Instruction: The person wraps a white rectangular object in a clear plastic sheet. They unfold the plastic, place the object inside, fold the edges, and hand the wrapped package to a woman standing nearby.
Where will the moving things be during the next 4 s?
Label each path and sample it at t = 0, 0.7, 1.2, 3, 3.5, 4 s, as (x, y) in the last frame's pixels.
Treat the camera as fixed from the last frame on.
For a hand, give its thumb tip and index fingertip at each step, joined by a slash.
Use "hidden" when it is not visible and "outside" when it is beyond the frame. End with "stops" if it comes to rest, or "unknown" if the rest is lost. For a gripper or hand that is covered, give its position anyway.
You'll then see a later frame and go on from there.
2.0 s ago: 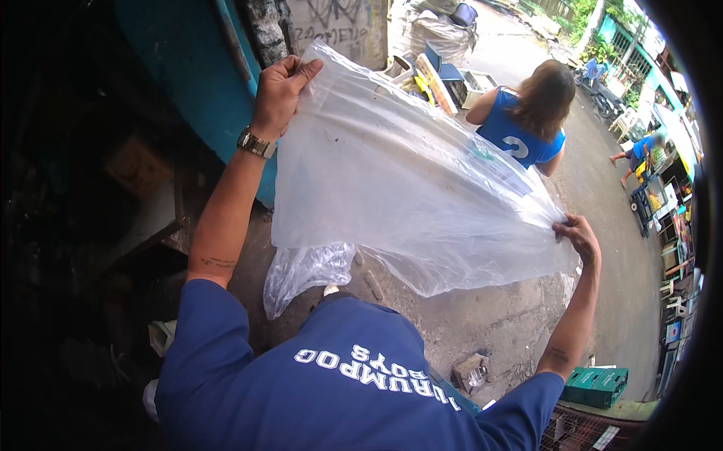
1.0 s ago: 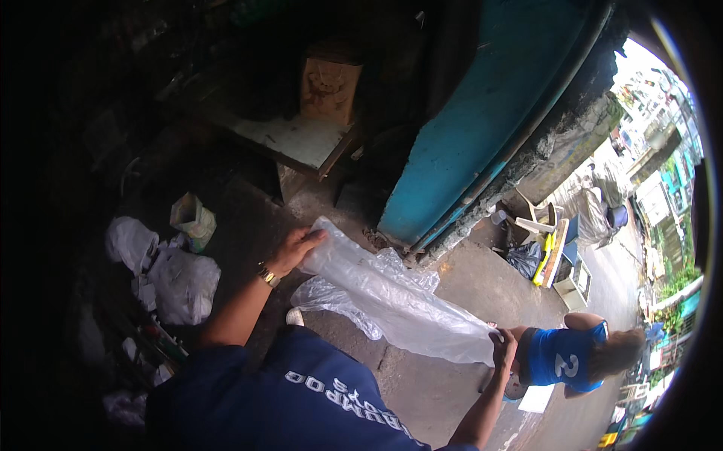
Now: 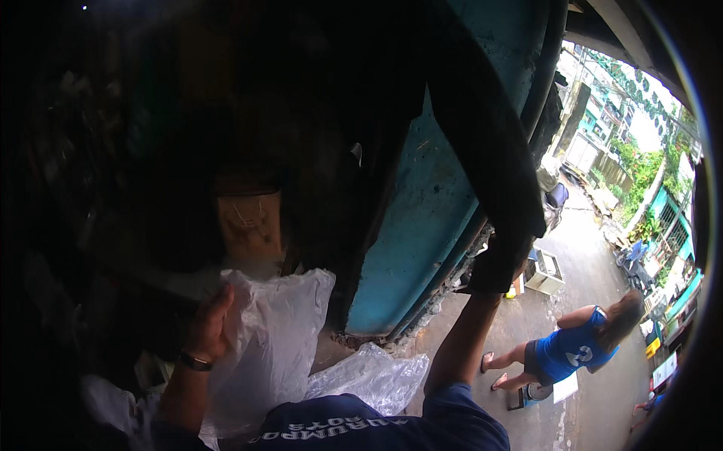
large clear plastic sheet: (269, 344) (263, 282) (256, 254) (407, 251) hidden hidden
black long-sleeved garment: (418, 73) (326, 90) (387, 96) (374, 91) (349, 84) (359, 93)
left hand: (226, 291)/(239, 286) (200, 194)/(224, 172) (219, 193)/(255, 191) (420, 123)/(426, 105) unknown
right hand: (491, 241)/(507, 223) (250, 185)/(263, 141) (401, 168)/(408, 143) (420, 191)/(424, 175) (429, 189)/(426, 185) (418, 174)/(419, 167)

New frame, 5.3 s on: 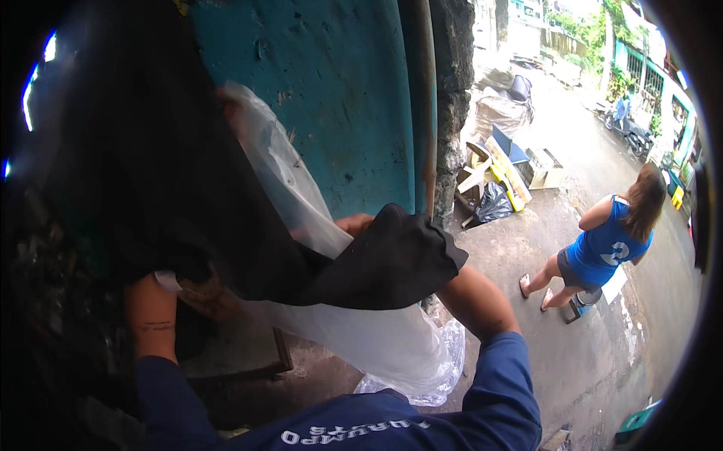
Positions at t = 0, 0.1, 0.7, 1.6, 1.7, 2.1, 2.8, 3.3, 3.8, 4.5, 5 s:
large clear plastic sheet: (339, 321) (344, 329) hidden hidden hidden hidden hidden (329, 291) (309, 380) (532, 380) (554, 362)
black long-sleeved garment: (169, 180) (172, 181) (188, 165) (183, 135) (181, 137) (190, 120) (217, 123) (173, 340) (173, 340) (173, 340) hidden
right hand: (344, 251)/(336, 228) (345, 248)/(340, 226) (292, 265)/(288, 238) (327, 121)/(323, 107) (320, 118)/(316, 104) (354, 153)/(353, 129) (347, 170)/(356, 154) (394, 281)/(395, 247) (486, 350)/(493, 321) (617, 372)/(618, 355) (571, 351)/(573, 338)

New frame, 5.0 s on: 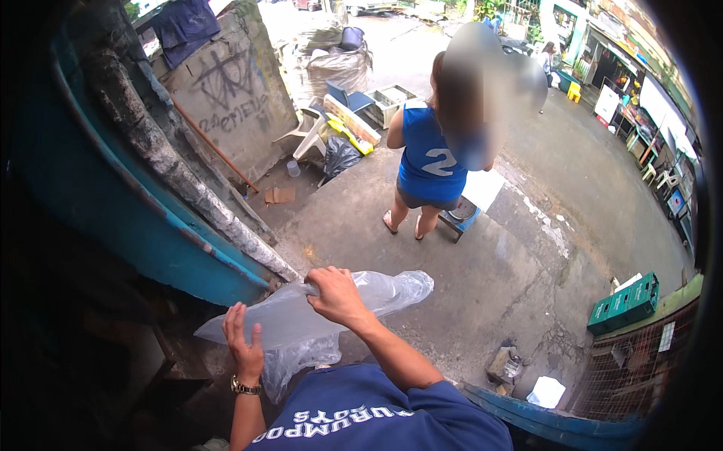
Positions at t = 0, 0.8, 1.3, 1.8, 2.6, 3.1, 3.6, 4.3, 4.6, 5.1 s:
large clear plastic sheet: (299, 310) (296, 311) (348, 304) (318, 313) (306, 285) (322, 268) (344, 336) (292, 317) (306, 280) (315, 281)
left hand: (252, 326)/(232, 306) (268, 332)/(257, 300) (237, 320)/(240, 309) (187, 353)/(192, 344) (149, 271)/(155, 266) (168, 272)/(175, 252) (243, 400)/(250, 394) (230, 327)/(218, 288) (199, 277)/(194, 274) (254, 311)/(249, 312)
right hand: (310, 296)/(308, 281) (323, 305)/(298, 281) (362, 284)/(365, 254) (427, 255)/(432, 256) (481, 199)/(477, 192) (528, 209)/(524, 199) (496, 363)/(489, 363) (341, 274)/(340, 266) (443, 193)/(438, 187) (388, 287)/(389, 276)

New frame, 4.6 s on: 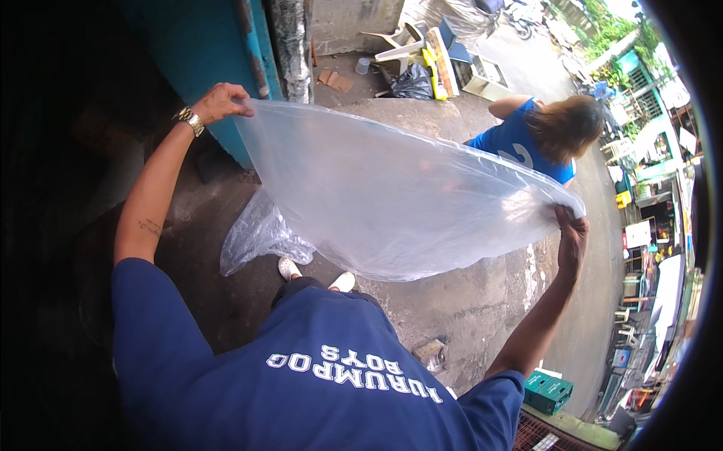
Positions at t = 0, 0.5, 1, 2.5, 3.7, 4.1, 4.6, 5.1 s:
large clear plastic sheet: (395, 192) (389, 194) (425, 236) (351, 186) (401, 185) (365, 197) (367, 223) (423, 238)
left hand: (249, 115)/(242, 108) (301, 187)/(291, 184) (285, 217)/(289, 178) (321, 129)/(304, 137) (350, 130)/(336, 142) (331, 124)/(339, 117) (295, 171)/(303, 165) (371, 138)/(395, 98)
right hand: (554, 208)/(551, 199) (448, 243)/(452, 233) (494, 261)/(494, 243) (357, 254)/(370, 237) (410, 264)/(445, 221) (359, 262)/(378, 241) (433, 236)/(433, 229) (504, 221)/(506, 210)

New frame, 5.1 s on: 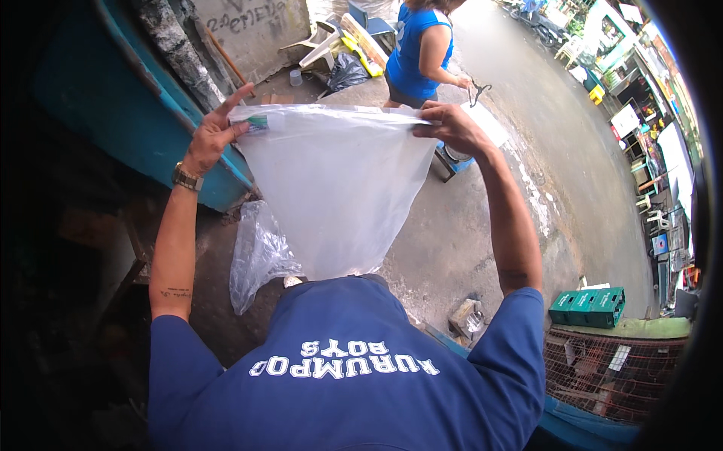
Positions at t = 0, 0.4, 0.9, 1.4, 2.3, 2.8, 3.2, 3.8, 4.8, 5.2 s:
large clear plastic sheet: (333, 186) (368, 140) (345, 236) (347, 211) (525, 101) (480, 219) (481, 181) (503, 136) (476, 182) (508, 156)
left hand: (248, 125)/(252, 87) (269, 54)/(279, 48) (280, 292)/(291, 289) (313, 176)/(315, 169) (296, 124)/(302, 116) (348, 133)/(352, 131) (373, 66)/(380, 54) (416, 43)/(418, 39) (404, 151)/(387, 158) (434, 126)/(429, 124)
right hand: (415, 137)/(414, 127) (469, 82)/(470, 73) (407, 292)/(400, 288) (388, 192)/(384, 161) (681, 133)/(678, 124) (599, 292)/(604, 284) (583, 262)/(587, 254) (571, 203)/(575, 206) (539, 235)/(531, 237) (570, 190)/(572, 187)

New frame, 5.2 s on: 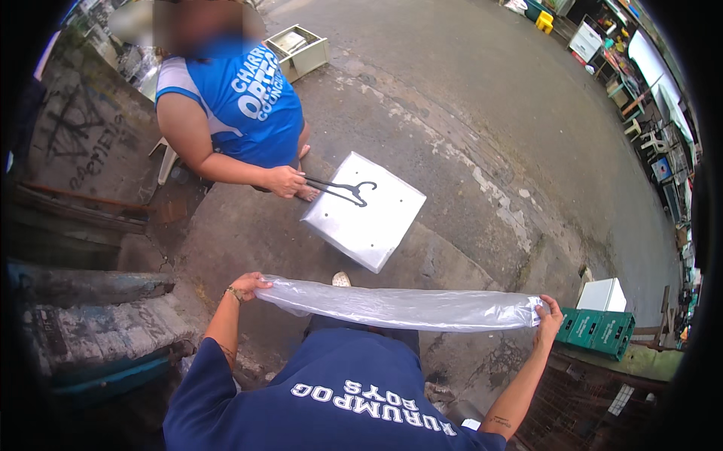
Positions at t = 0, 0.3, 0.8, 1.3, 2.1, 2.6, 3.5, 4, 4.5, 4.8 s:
large clear plastic sheet: (395, 307) (416, 261) (569, 219) (594, 223) (613, 263) (575, 198) (446, 289) (429, 332) (448, 229) (456, 198)
left hand: (270, 284)/(263, 280) (275, 311)/(268, 303) (415, 225)/(355, 168) (531, 194)/(513, 155) (554, 220)/(530, 187) unknown
right hand: (534, 309)/(539, 298) (572, 237)/(577, 221) (665, 205)/(681, 198) (669, 219)/(673, 204) (652, 257)/(663, 212) (686, 167)/(668, 116) (494, 319)/(493, 305) (489, 335)/(483, 324) (520, 174)/(517, 148) (534, 171)/(530, 157)

